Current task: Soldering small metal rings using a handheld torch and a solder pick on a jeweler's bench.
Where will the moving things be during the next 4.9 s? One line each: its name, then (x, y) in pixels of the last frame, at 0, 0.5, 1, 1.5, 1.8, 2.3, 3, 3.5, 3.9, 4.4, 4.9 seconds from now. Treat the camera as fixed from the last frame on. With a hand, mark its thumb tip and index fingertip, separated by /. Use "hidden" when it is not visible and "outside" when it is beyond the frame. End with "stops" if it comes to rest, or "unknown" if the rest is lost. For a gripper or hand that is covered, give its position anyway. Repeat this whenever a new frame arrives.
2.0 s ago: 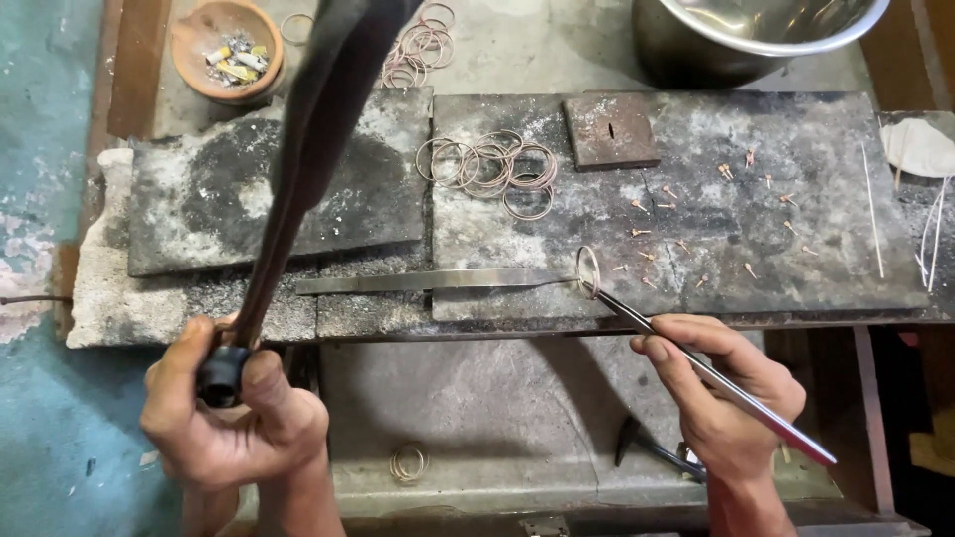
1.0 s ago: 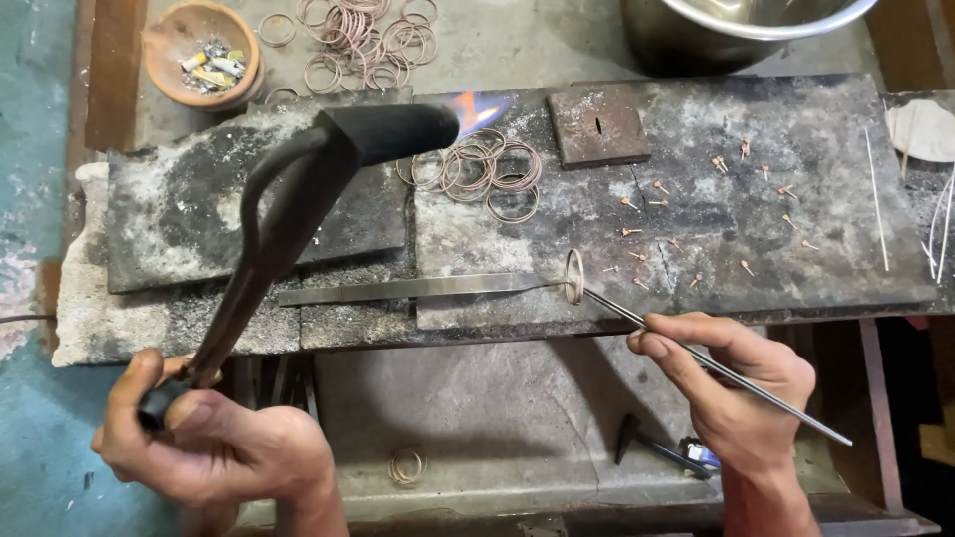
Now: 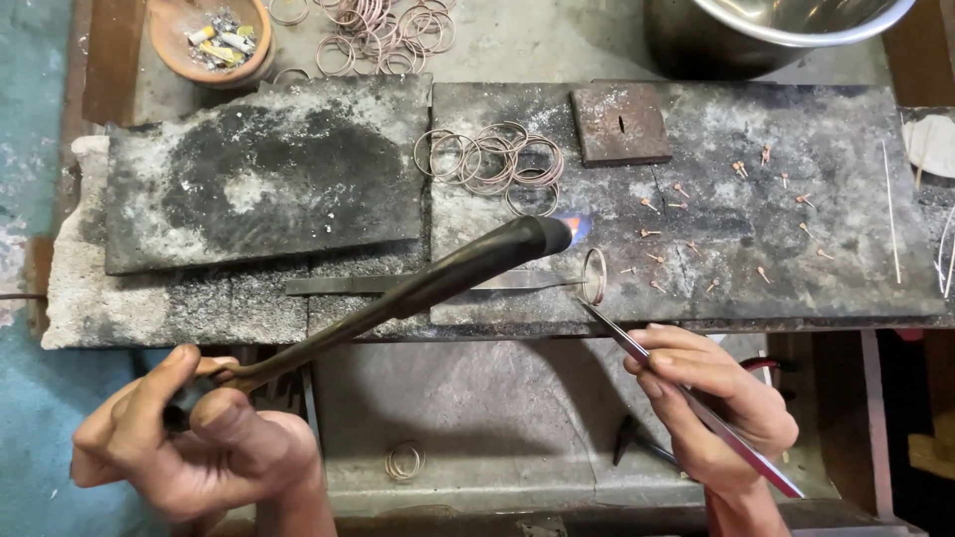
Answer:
handheld gas torch: (385, 307) (438, 341) (447, 342) (447, 352) (449, 351) (450, 344) (426, 330) (449, 351) (420, 343) (378, 332) (386, 324)
straight steel tweezers: (689, 397) (745, 365) (742, 374) (742, 375) (741, 375) (743, 379) (735, 371) (759, 376) (789, 380) (756, 382) (751, 375)
left hand: (207, 407)/(176, 355) (239, 416)/(209, 341) (238, 407)/(219, 331) (243, 397)/(216, 337) (243, 396)/(219, 331) (250, 398)/(224, 328) (239, 401)/(197, 330) (241, 408)/(215, 336) (253, 429)/(225, 367) (219, 411)/(190, 357) (230, 402)/(209, 351)
right hand: (645, 379)/(656, 370) (711, 371)/(726, 344) (689, 363)/(709, 343) (688, 367)/(708, 343) (687, 366)/(707, 344) (687, 366)/(705, 344) (693, 376)/(715, 342) (728, 377)/(741, 343) (765, 359)/(775, 338) (706, 353)/(716, 343) (710, 343)/(716, 330)

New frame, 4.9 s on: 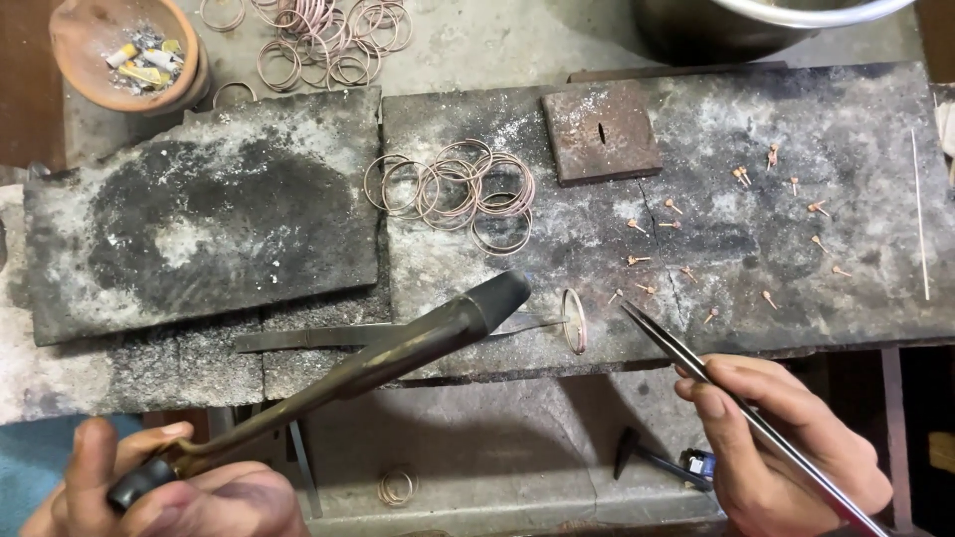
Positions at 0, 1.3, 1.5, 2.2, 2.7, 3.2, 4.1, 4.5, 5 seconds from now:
handheld gas torch: (343, 382) (337, 382) (340, 386) (342, 387) (345, 389) (355, 392) (368, 386) (379, 391) (392, 400)
straight steel tweezers: (754, 419) (763, 421) (759, 425) (705, 446) (724, 446) (736, 468) (702, 445) (763, 439) (741, 426)
tiny copper prong setting: (615, 295) (578, 324) (578, 319) (577, 327) (575, 318) hidden hidden hidden hidden
left hand: (155, 509)/(134, 442) (119, 514)/(80, 423) (110, 528)/(74, 431) (116, 523)/(86, 435) (119, 529)/(102, 442) (131, 524)/(105, 434) (139, 510)/(110, 421) (106, 517)/(76, 448) (107, 507)/(84, 408)
right hand: (707, 381)/(714, 365) (667, 392)/(679, 369) (664, 396)/(679, 371) (643, 409)/(658, 389) (644, 407)/(656, 393) (697, 455)/(705, 431) (661, 396)/(667, 393) (711, 410)/(719, 376) (695, 408)/(707, 386)

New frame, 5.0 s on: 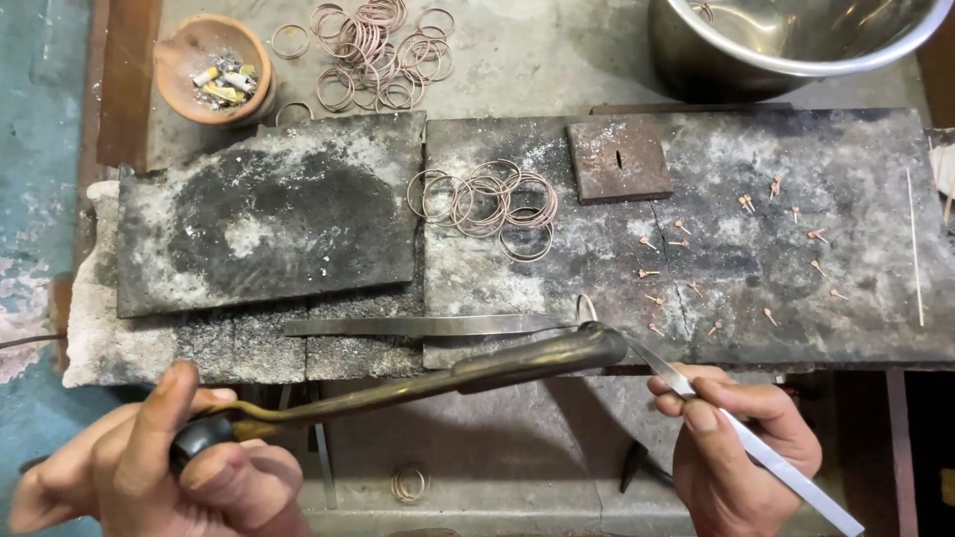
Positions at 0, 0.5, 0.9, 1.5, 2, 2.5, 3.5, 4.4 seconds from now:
handheld gas torch: (425, 383) (431, 400) stops
straight steel tweezers: (742, 434) (724, 434) stops
left hand: (195, 445)/(177, 365) (217, 458)/(185, 390) (214, 453)/(183, 381) (225, 464)/(193, 401) (225, 448)/(187, 383) (210, 447)/(182, 378) (233, 454)/(196, 397) (224, 455)/(181, 382)

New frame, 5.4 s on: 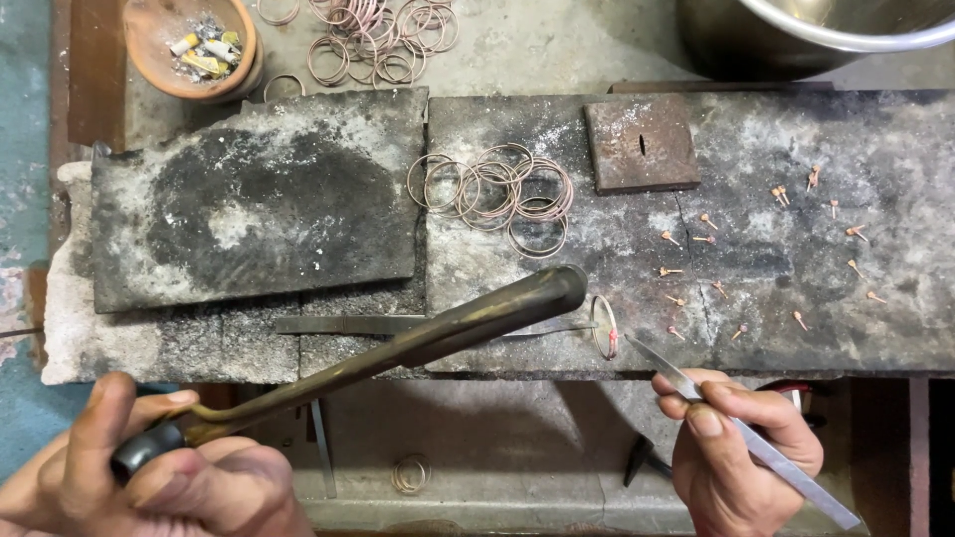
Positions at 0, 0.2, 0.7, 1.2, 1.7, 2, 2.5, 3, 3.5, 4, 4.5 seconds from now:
handheld gas torch: (380, 358) (381, 356) (386, 362) (441, 405) (444, 406) (439, 404) (354, 335) (314, 295) (265, 291) (111, 287) (25, 263)
straight steel tweezers: (742, 430) (742, 431) (749, 432) (748, 431) (747, 431) (747, 430) (761, 427) (765, 420) outside (757, 103) (729, 50)
left hand: (145, 468)/(106, 385) (147, 467)/(108, 374) (143, 475)/(110, 384) (258, 475)/(229, 448) (248, 485)/(214, 433) (235, 475)/(198, 432) (132, 456)/(102, 364) (105, 443)/(87, 348) (51, 472)/(44, 373) outside outside
right hand: (703, 419)/(716, 397) (703, 418)/(716, 398) (714, 423)/(723, 390) (710, 416)/(721, 389) (708, 415)/(720, 387) (707, 416)/(719, 390) (746, 410)/(731, 379) (693, 377)/(690, 342) outside (600, 132)/(612, 118) (602, 109)/(606, 96)

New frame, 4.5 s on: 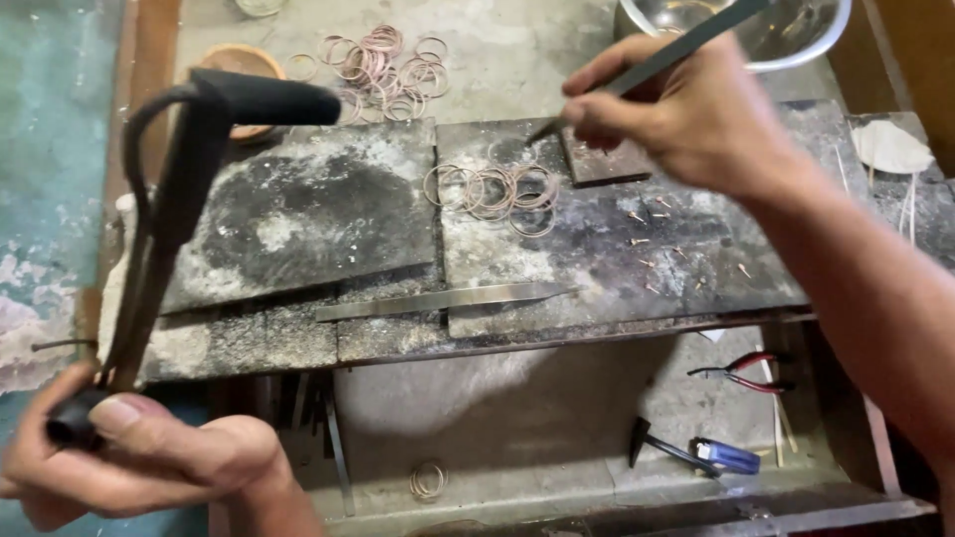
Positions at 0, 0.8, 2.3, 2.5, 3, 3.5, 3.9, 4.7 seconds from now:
handheld gas torch: (172, 224) (436, 170) (588, 153) (589, 157) (563, 131) (595, 158) (590, 161) (519, 144)
straight steel tweezers: (649, 66) (780, 218) (706, 215) (714, 214) (743, 371) (718, 328) (717, 325) (798, 366)
thin copper ring: (509, 158) (616, 251) (591, 281) stops
left hand: (111, 403)/(84, 381) (421, 312)/(382, 292) (488, 307)/(472, 274) (494, 309)/(475, 277) (493, 302)/(471, 276) (489, 308)/(477, 274) (490, 307)/(477, 274) (428, 318)/(363, 284)
right hand: (570, 112)/(572, 104) (719, 258)/(700, 232) (671, 247)/(653, 238) (686, 247)/(665, 236) (710, 348)/(701, 336) (672, 312)/(661, 307) (669, 310)/(661, 304) (743, 338)/(763, 316)

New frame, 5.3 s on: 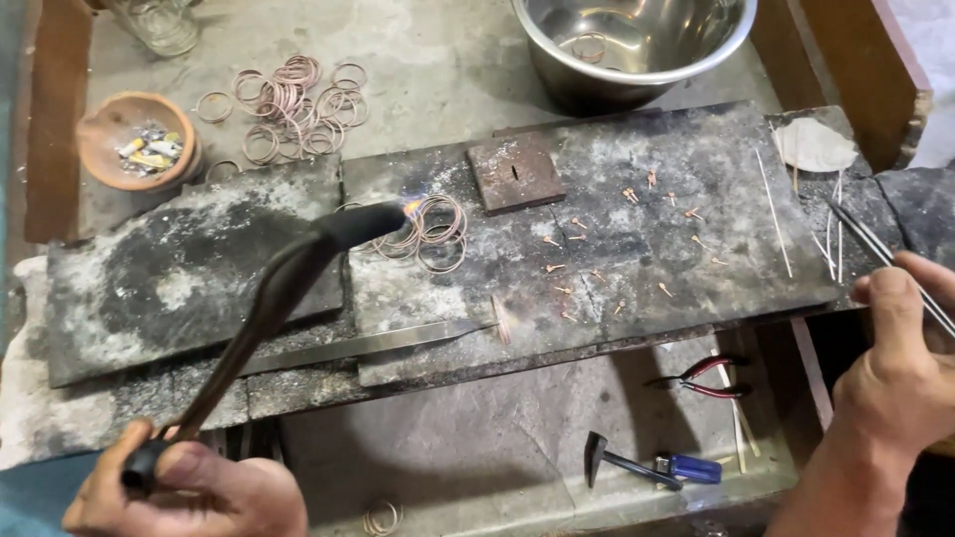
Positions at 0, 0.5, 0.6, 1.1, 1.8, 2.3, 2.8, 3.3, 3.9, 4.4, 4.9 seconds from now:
handheld gas torch: (266, 313) (234, 317) (233, 316) (305, 331) (373, 354) (305, 364) (354, 387) (357, 397) (366, 401) stops
straight steel tweezers: (895, 270) (886, 366) (889, 366) (884, 383) (623, 400) (680, 419) (667, 360) (681, 368) (668, 368) stops
thin silver solder wire: (774, 213) (774, 213) (767, 210) (739, 262) (536, 297) (554, 285) (569, 275) hidden hidden hidden hidden
left hand: (166, 455)/(131, 428) (164, 444)/(128, 415) (161, 444)/(129, 416) (193, 448)/(156, 414) (248, 442)/(214, 420) (137, 489)/(103, 456) (174, 488)/(160, 434) (160, 495)/(132, 437) (169, 498)/(137, 436) (170, 491)/(140, 433) (167, 487)/(145, 427)
right hand: (889, 270)/(898, 257) (851, 314)/(865, 310) (855, 312)/(861, 315) (850, 351)/(857, 341) (591, 385)/(593, 366) (622, 376)/(626, 372) (637, 363)/(648, 337) (653, 368)/(661, 351) (643, 372)/(648, 351) stops

